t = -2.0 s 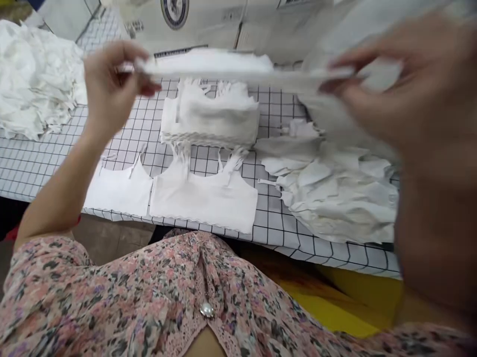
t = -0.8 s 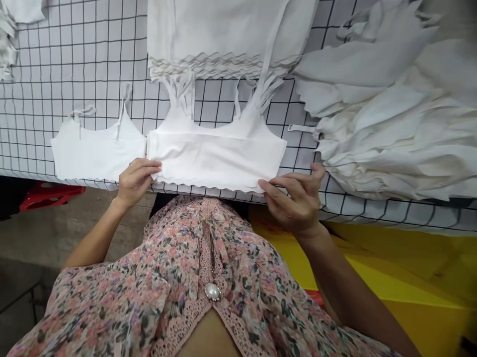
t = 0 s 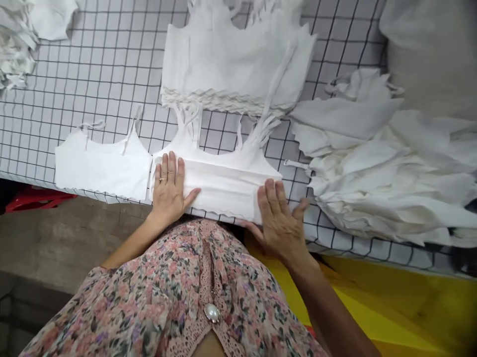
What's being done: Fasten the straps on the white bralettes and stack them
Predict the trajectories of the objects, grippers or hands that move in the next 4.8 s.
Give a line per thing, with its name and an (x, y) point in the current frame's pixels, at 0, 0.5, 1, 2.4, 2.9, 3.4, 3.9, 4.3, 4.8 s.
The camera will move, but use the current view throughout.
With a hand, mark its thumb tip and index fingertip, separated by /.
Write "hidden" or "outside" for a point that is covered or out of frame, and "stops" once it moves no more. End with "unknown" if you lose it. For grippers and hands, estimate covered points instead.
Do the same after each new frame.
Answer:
left hand: (198, 192)/(181, 157) (200, 184)/(186, 151) (200, 183)/(185, 151) (203, 157)/(205, 154) (194, 158)/(191, 163) (192, 171)/(186, 167) (194, 170)/(190, 174) stops
right hand: (245, 217)/(263, 188) (193, 128)/(185, 127) (202, 104)/(215, 96) (195, 155)/(205, 158) (193, 156)/(192, 159) (197, 158)/(198, 163) (189, 166)/(193, 172) (192, 169)/(192, 173) (193, 170)/(194, 174)

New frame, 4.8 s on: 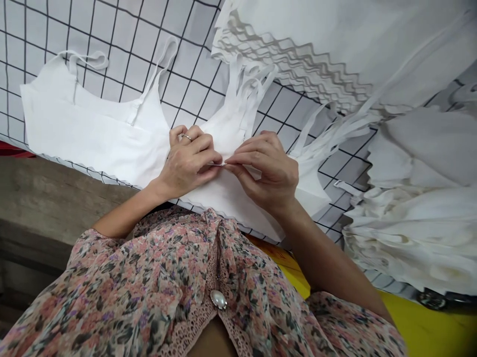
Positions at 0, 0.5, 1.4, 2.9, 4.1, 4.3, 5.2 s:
white bralette with thin straps: (241, 185) (242, 185) (242, 184) (249, 187) (262, 184) (266, 188) (242, 184)
left hand: (223, 162)/(215, 165) (234, 165)/(216, 169) (222, 159)/(215, 169) (224, 158)/(215, 153) (247, 132)/(252, 125) (246, 162)/(261, 155) (213, 182)/(231, 143)
right hand: (224, 162)/(221, 167) (232, 170)/(226, 175) (228, 171)/(224, 174) (255, 121)/(253, 122) (267, 91)/(262, 55) (239, 111)/(221, 100) (266, 37)/(267, 35)

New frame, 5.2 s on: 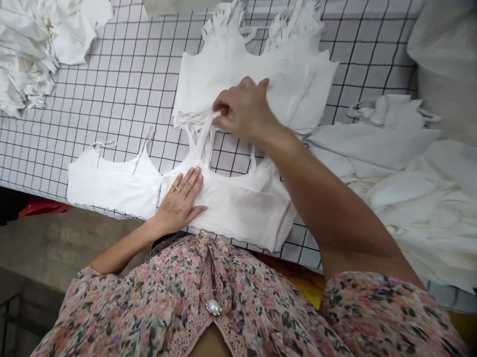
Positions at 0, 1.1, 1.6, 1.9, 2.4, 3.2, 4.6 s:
white bralette with thin straps: (227, 205) (220, 202) (213, 197) (213, 198) (214, 200) (225, 207) (224, 205)
left hand: (204, 207)/(203, 176) (204, 204)/(210, 179) (267, 144)/(276, 137) (274, 118)/(283, 113) (272, 118)/(276, 114) (278, 132)/(283, 161) (237, 192)/(234, 186)
right hand: (211, 115)/(212, 113) (290, 196)/(283, 175) (284, 70)/(295, 68) (280, 71)/(290, 70) (278, 74)/(293, 72) (299, 152)/(279, 158) (261, 186)/(261, 190)

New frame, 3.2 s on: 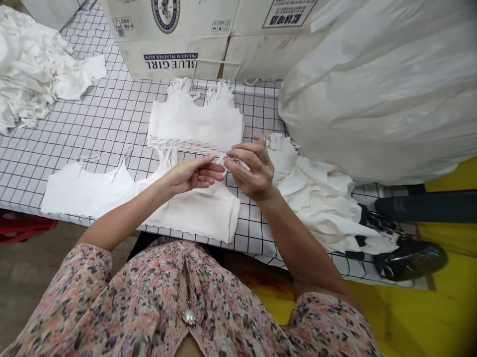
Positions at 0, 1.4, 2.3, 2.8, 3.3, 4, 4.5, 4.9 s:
left hand: (216, 152)/(221, 170) (201, 199)/(198, 194) (206, 199)/(201, 202) stops
right hand: (228, 163)/(220, 169) (212, 189)/(213, 193) (203, 197)/(205, 199) (203, 196)/(205, 199) (202, 198)/(205, 200) (203, 199)/(206, 201) (207, 196)/(208, 198) (208, 197)/(209, 197)

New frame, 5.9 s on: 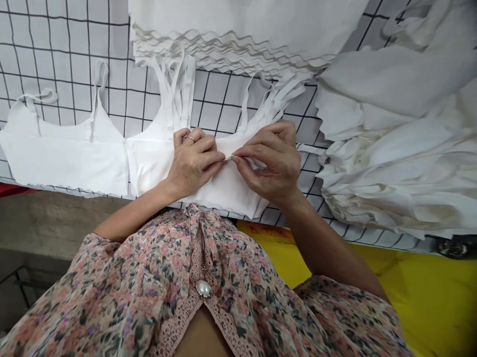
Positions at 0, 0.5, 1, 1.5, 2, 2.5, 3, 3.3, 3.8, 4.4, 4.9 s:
right hand: (229, 157)/(232, 159) (234, 155)/(236, 158) (228, 157)/(228, 159) (230, 159)/(231, 162) (231, 159)/(233, 164) (231, 153)/(231, 162) (230, 153)/(236, 165) (237, 151)/(240, 160) (225, 149)/(231, 158) (233, 149)/(229, 156) (234, 147)/(230, 157)

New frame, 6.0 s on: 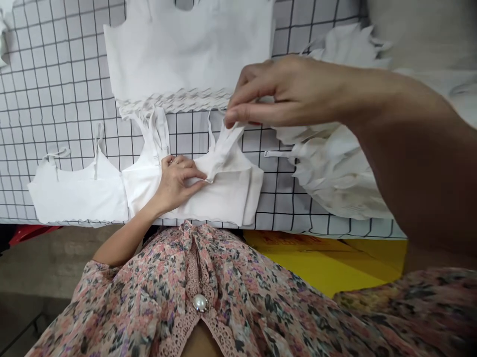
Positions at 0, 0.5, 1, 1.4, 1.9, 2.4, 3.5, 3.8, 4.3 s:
left hand: (206, 181)/(206, 181) (207, 174)/(204, 173) (200, 165)/(199, 156) (150, 211)/(150, 202) (140, 209)/(139, 201) (136, 212)/(139, 209) (180, 193)/(156, 163) (207, 200)/(210, 171) (225, 208)/(235, 180)
right hand: (222, 124)/(227, 130) (223, 108)/(220, 100) (248, 161)/(249, 160) (244, 203)/(244, 198) (247, 201)/(253, 204) (255, 210)/(259, 220) (208, 205)/(221, 172) (254, 131)/(241, 117) (237, 97)/(225, 100)

